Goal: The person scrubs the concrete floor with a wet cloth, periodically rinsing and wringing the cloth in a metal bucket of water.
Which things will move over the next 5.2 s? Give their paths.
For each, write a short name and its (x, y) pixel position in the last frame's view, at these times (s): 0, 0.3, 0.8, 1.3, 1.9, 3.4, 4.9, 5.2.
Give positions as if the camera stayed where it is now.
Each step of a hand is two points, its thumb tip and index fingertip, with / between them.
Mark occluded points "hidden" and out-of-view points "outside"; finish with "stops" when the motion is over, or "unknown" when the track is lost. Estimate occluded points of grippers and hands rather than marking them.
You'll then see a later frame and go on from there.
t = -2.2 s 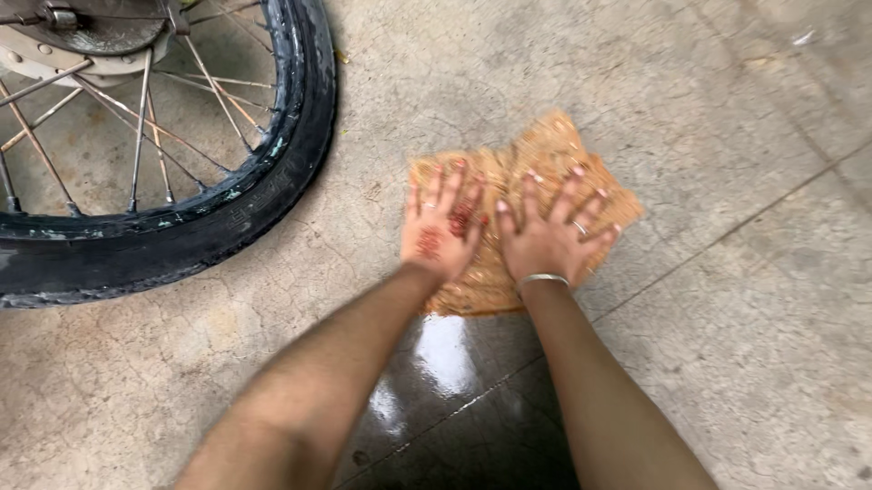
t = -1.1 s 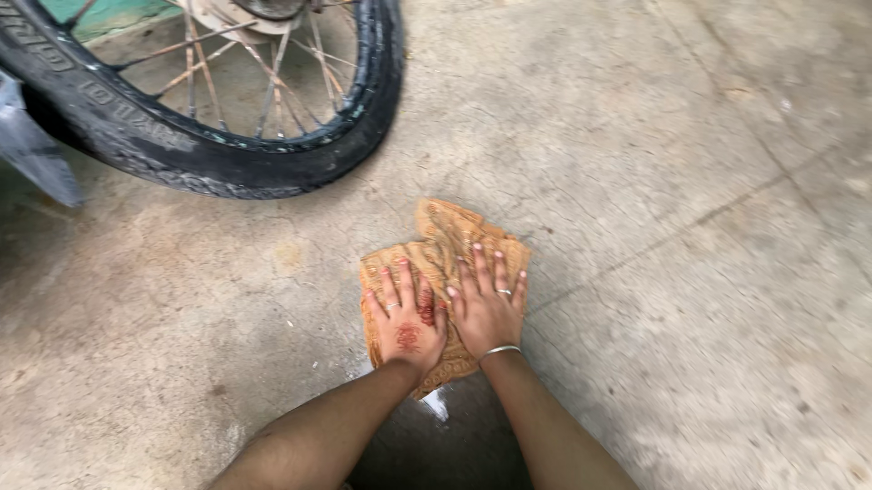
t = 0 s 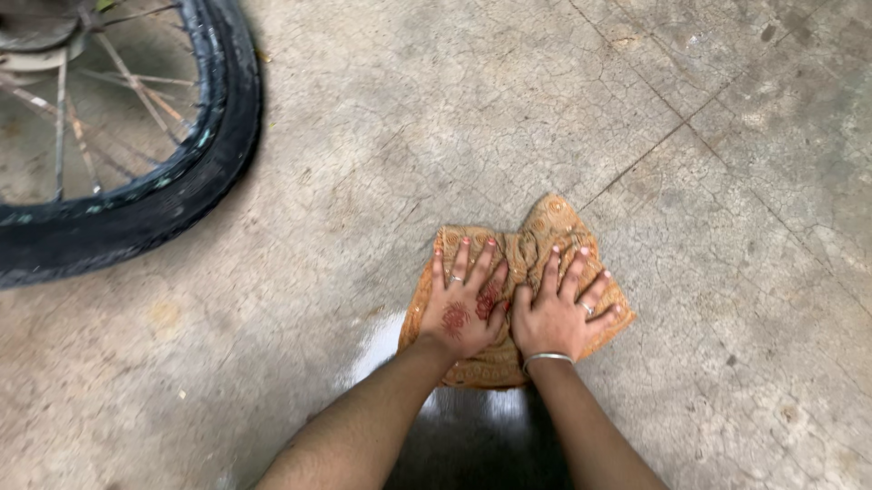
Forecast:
orange patterned cloth: (508, 297) (507, 228) (516, 185) (525, 274) (517, 326) (519, 287) (493, 339) (491, 342)
left hand: (502, 310)/(503, 262) (502, 235)/(500, 191) (512, 194)/(500, 150) (518, 286)/(516, 239) (507, 345)/(508, 295) (515, 298)/(518, 252) (482, 349)/(491, 296) (483, 350)/(489, 298)
right hand: (527, 287)/(558, 250) (521, 214)/(554, 177) (540, 176)/(566, 140) (549, 278)/(581, 242) (524, 331)/(528, 263) (532, 278)/(545, 224) (506, 330)/(539, 286) (506, 334)/(537, 287)

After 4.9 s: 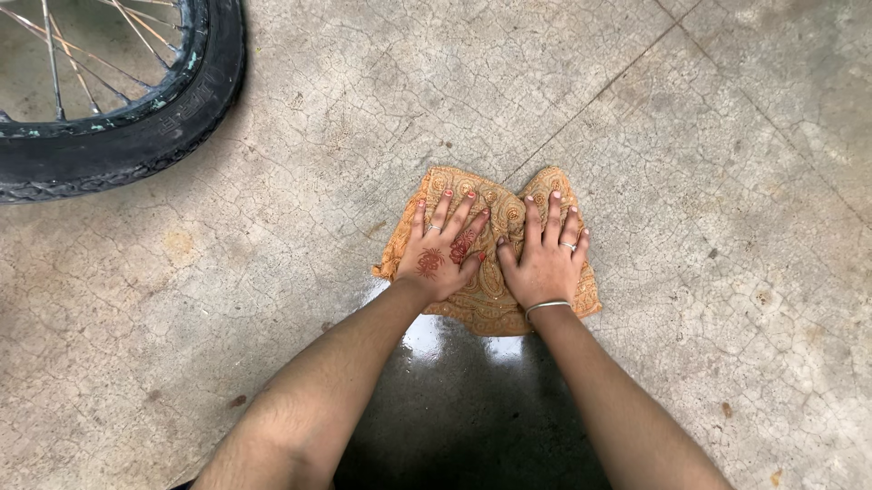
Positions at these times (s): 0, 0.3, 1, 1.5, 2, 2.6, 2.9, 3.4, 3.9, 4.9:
orange patterned cloth: (490, 252) (489, 254) (491, 255) (490, 253) (493, 223) (503, 137) (504, 163) (492, 225) (493, 221) (505, 130)
left hand: (480, 260)/(486, 211) (481, 261)/(485, 213) (481, 262)/(485, 214) (479, 260)/(483, 212) (484, 234)/(488, 183) (493, 143)/(492, 93) (489, 168)/(487, 118) (476, 231)/(476, 181) (478, 208)/(479, 171) (489, 125)/(490, 84)
right hand: (503, 242)/(533, 199) (502, 246)/(531, 200) (500, 244)/(530, 199) (501, 242)/(530, 198) (501, 210)/(522, 159) (516, 120)/(566, 76) (527, 150)/(554, 121) (513, 216)/(545, 183) (507, 209)/(537, 169) (519, 113)/(546, 74)

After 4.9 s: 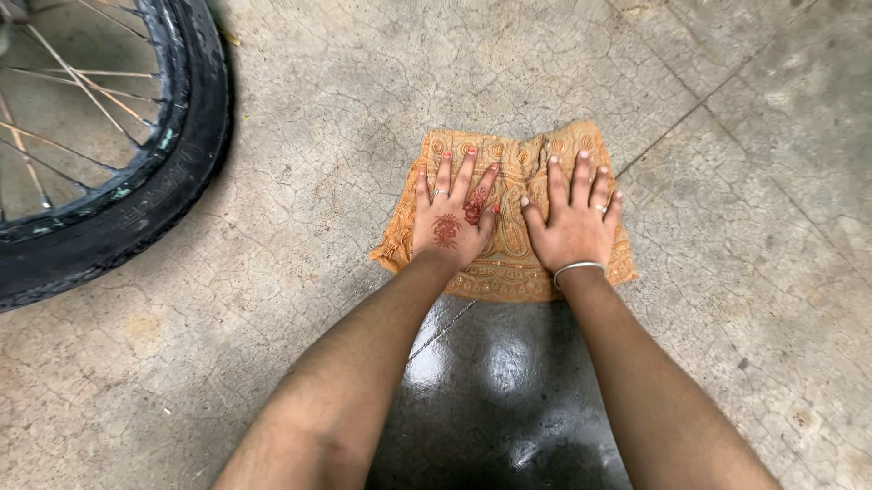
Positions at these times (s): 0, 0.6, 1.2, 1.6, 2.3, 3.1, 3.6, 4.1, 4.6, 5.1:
orange patterned cloth: (510, 215) (489, 317) (487, 325) (489, 231) (383, 214) (358, 332) (550, 340) (599, 332) (420, 234) (437, 213)
left hand: (493, 211)/(495, 166) (476, 324)/(476, 271) (470, 322)/(476, 275) (470, 220)/(471, 172) (362, 212)/(356, 164) (359, 348)/(343, 299) (551, 357)/(551, 300) (593, 337)/(609, 288) (409, 232)/(418, 181) (432, 201)/(420, 148)
right hand: (526, 200)/(556, 157) (502, 315)/(530, 272) (502, 311)/(530, 264) (509, 211)/(552, 170) (389, 202)/(409, 156) (389, 337)/(386, 290) (588, 356)/(614, 313) (627, 320)/(664, 289) (430, 226)/(460, 185) (492, 186)/(506, 153)

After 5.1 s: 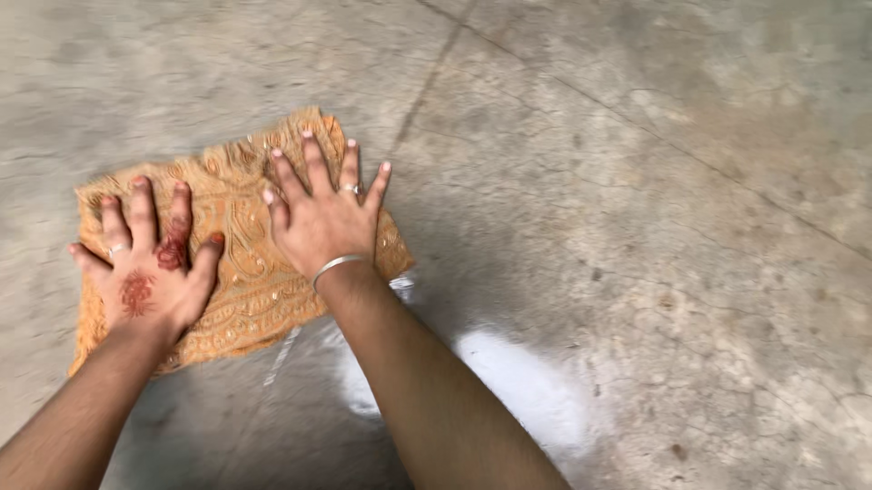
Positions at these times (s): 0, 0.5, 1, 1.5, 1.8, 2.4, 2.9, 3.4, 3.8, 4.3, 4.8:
orange patterned cloth: (234, 245) (567, 188) (669, 312) (473, 350) (348, 387) (469, 394) outside outside outside outside outside
left hand: (224, 233)/(187, 179) (561, 187)/(551, 131) (664, 318)/(686, 261) (454, 346)/(485, 298) (335, 381)/(352, 323) (459, 381)/(461, 326) outside outside outside/(559, 454) (556, 355)/(563, 331) (587, 372)/(576, 322)
right hand: (275, 192)/(281, 149) (623, 163)/(644, 136) (709, 321)/(744, 299) (492, 360)/(530, 323) (366, 396)/(392, 344) (562, 430)/(569, 387) outside outside outside/(649, 484) outside outside

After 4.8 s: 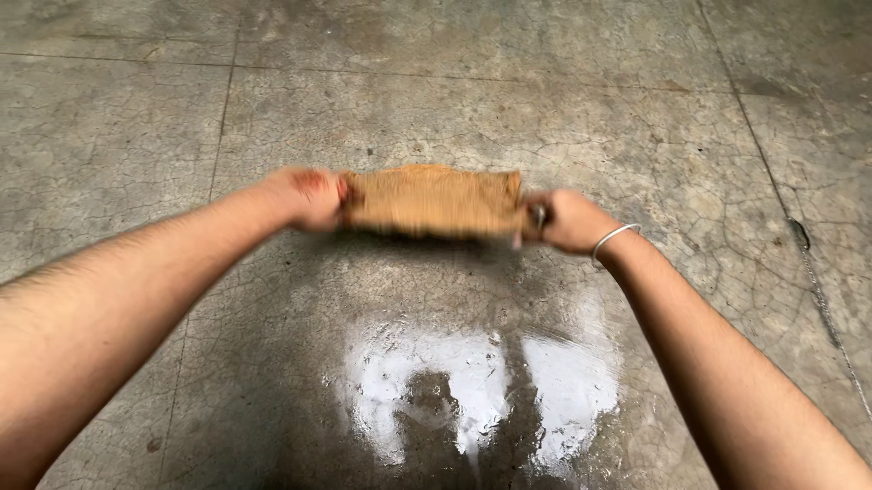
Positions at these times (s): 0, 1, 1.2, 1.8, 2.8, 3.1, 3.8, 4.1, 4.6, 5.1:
orange patterned cloth: (431, 201) (420, 242) (421, 242) (293, 294) (465, 181) (590, 163) (766, 264) (766, 308) (601, 266) (481, 255)
left hand: (332, 169)/(334, 162) (419, 249)/(406, 214) (411, 244)/(400, 212) (275, 307)/(273, 262) (462, 187)/(441, 157) (588, 172)/(570, 142) (771, 274)/(760, 239) (763, 327)/(759, 290) (601, 290)/(589, 253) (487, 284)/(464, 249)
right hand: (515, 238)/(517, 223) (440, 281)/(448, 238) (428, 272)/(436, 234) (298, 356)/(286, 313) (488, 207)/(494, 175) (609, 191)/(618, 156) (780, 301)/(795, 264) (771, 352)/(779, 312) (611, 309)/(606, 267) (509, 286)/(488, 255)

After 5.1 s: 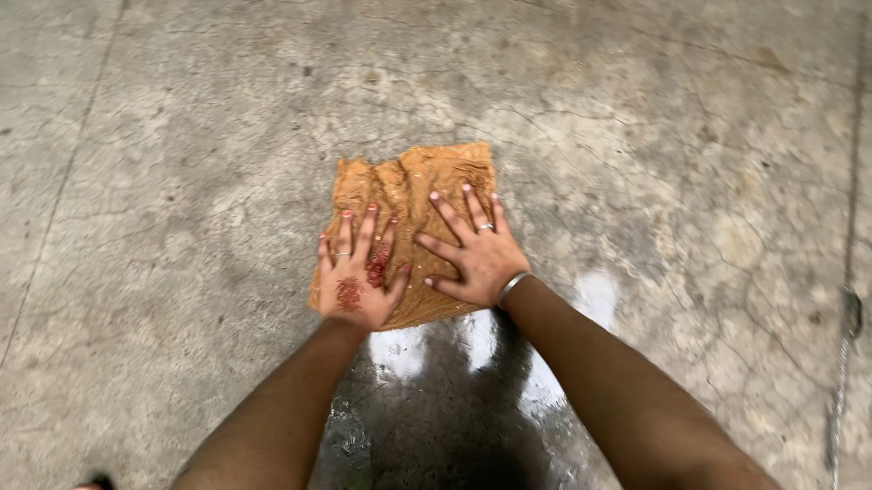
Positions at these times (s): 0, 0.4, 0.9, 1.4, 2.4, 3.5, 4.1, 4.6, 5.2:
orange patterned cloth: (409, 234) (417, 233) (402, 296) (154, 372) outside (202, 366) outside outside outside
left hand: (408, 271)/(394, 220) (411, 262)/(396, 211) (385, 328)/(384, 277) (140, 405)/(123, 357) outside (181, 398)/(178, 342) outside outside outside
right hand: (425, 284)/(419, 235) (429, 270)/(424, 224) (403, 336)/(414, 293) (163, 413)/(170, 360) outside (214, 412)/(223, 364) outside outside outside

